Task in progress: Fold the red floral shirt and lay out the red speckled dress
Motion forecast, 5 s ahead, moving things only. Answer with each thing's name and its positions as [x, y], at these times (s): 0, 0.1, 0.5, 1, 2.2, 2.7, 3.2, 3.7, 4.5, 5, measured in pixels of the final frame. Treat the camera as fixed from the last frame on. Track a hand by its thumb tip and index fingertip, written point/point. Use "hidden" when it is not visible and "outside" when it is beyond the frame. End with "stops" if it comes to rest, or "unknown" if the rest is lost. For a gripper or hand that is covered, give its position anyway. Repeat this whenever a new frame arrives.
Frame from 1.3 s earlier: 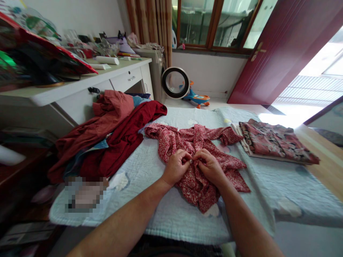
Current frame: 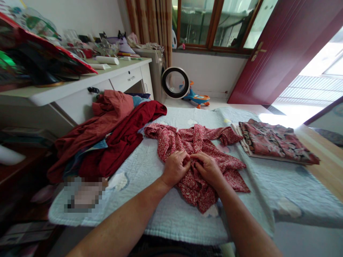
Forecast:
left hand: [189, 161]/[189, 163] [188, 161]/[189, 163] [188, 161]/[189, 163] [194, 166]/[191, 163] [193, 166]/[192, 165] [192, 169]/[193, 166] [194, 169]/[194, 170] [192, 174]/[197, 173] [182, 146]/[185, 146] [185, 142]/[187, 142]
right hand: [195, 162]/[188, 159] [195, 162]/[188, 159] [194, 162]/[187, 160] [194, 162]/[191, 161] [196, 161]/[194, 164] [195, 162]/[194, 159] [206, 150]/[203, 149] [199, 142]/[192, 144] [199, 143]/[194, 142] [200, 143]/[193, 140]

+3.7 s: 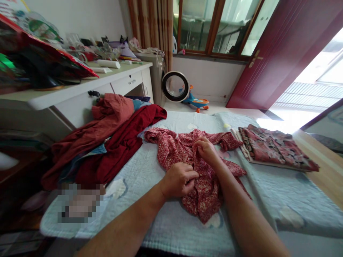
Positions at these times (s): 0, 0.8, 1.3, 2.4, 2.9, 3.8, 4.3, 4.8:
left hand: [193, 181]/[198, 180] [183, 151]/[185, 151] [186, 147]/[188, 148] [187, 143]/[189, 142] [188, 144]/[189, 143] [188, 147]/[192, 146] [188, 148]/[191, 145] [191, 148]/[190, 145]
right hand: [199, 147]/[193, 149] [199, 148]/[195, 147] [200, 148]/[194, 146] [206, 143]/[204, 141] [198, 146]/[192, 144] [195, 147]/[196, 149] [193, 148]/[190, 147] [192, 149]/[189, 148]

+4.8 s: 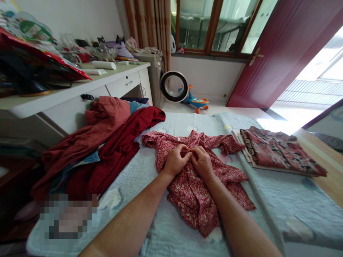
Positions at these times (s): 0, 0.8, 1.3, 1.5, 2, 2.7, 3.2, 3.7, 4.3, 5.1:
left hand: [190, 153]/[189, 150] [187, 153]/[189, 147] [186, 154]/[189, 148] [186, 154]/[190, 147] [184, 156]/[187, 153] [189, 158]/[193, 158] [205, 175]/[213, 175] [176, 149]/[180, 150] [176, 150]/[180, 150] [177, 146]/[181, 144]
right hand: [192, 154]/[189, 153] [190, 153]/[190, 153] [189, 153]/[191, 154] [189, 153]/[191, 155] [191, 153]/[191, 154] [198, 141]/[192, 135] [205, 137]/[202, 137] [198, 152]/[195, 149] [197, 152]/[194, 151] [201, 153]/[197, 150]

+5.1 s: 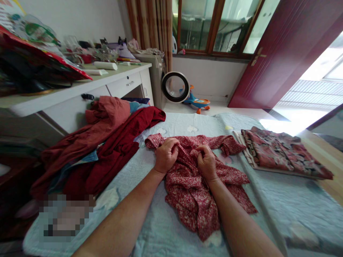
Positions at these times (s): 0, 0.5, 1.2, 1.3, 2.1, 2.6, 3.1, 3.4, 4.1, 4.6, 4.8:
left hand: [176, 146]/[180, 145] [182, 148]/[182, 150] [184, 151]/[184, 147] [184, 151]/[184, 148] [186, 152]/[185, 146] [186, 150]/[184, 149] [185, 150]/[184, 150] [187, 152]/[186, 153] [187, 152]/[186, 153] [191, 158]/[190, 155] [191, 161]/[189, 155]
right hand: [200, 153]/[196, 150] [196, 153]/[190, 152] [192, 154]/[185, 152] [192, 155]/[187, 152] [193, 156]/[189, 152] [194, 155]/[188, 154] [188, 157]/[183, 159] [190, 156]/[186, 154] [190, 156]/[184, 152] [189, 157]/[187, 154] [191, 157]/[187, 155]

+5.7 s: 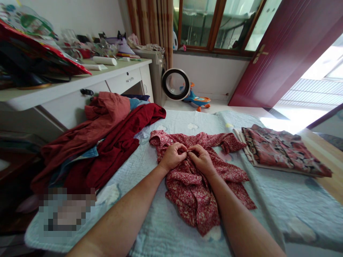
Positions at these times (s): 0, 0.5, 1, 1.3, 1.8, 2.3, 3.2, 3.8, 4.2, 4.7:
left hand: [186, 153]/[187, 153] [185, 153]/[187, 153] [186, 153]/[187, 152] [187, 153]/[188, 152] [190, 155]/[188, 153] [189, 157]/[188, 153] [193, 162]/[197, 163] [171, 144]/[174, 138] [172, 142]/[174, 142] [178, 142]/[178, 144]
right hand: [189, 153]/[188, 152] [189, 152]/[187, 152] [190, 152]/[189, 153] [190, 152]/[188, 153] [190, 152]/[188, 154] [190, 153]/[189, 153] [198, 146]/[196, 143] [200, 152]/[193, 144] [196, 150]/[194, 145] [206, 147]/[204, 136]

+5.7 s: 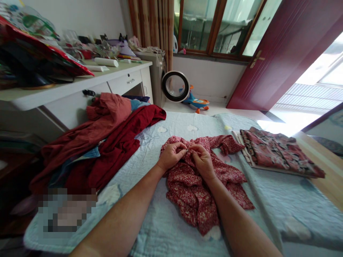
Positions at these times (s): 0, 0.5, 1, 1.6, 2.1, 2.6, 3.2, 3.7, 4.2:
left hand: [187, 150]/[187, 151] [188, 150]/[187, 151] [188, 150]/[188, 152] [192, 157]/[191, 153] [188, 151]/[188, 153] [189, 152]/[189, 155] [190, 155]/[189, 157] [189, 158]/[190, 157] [187, 158]/[189, 157]
right hand: [192, 152]/[189, 148] [191, 154]/[189, 153] [192, 153]/[189, 150] [191, 156]/[187, 151] [191, 153]/[187, 152] [192, 154]/[189, 155] stops

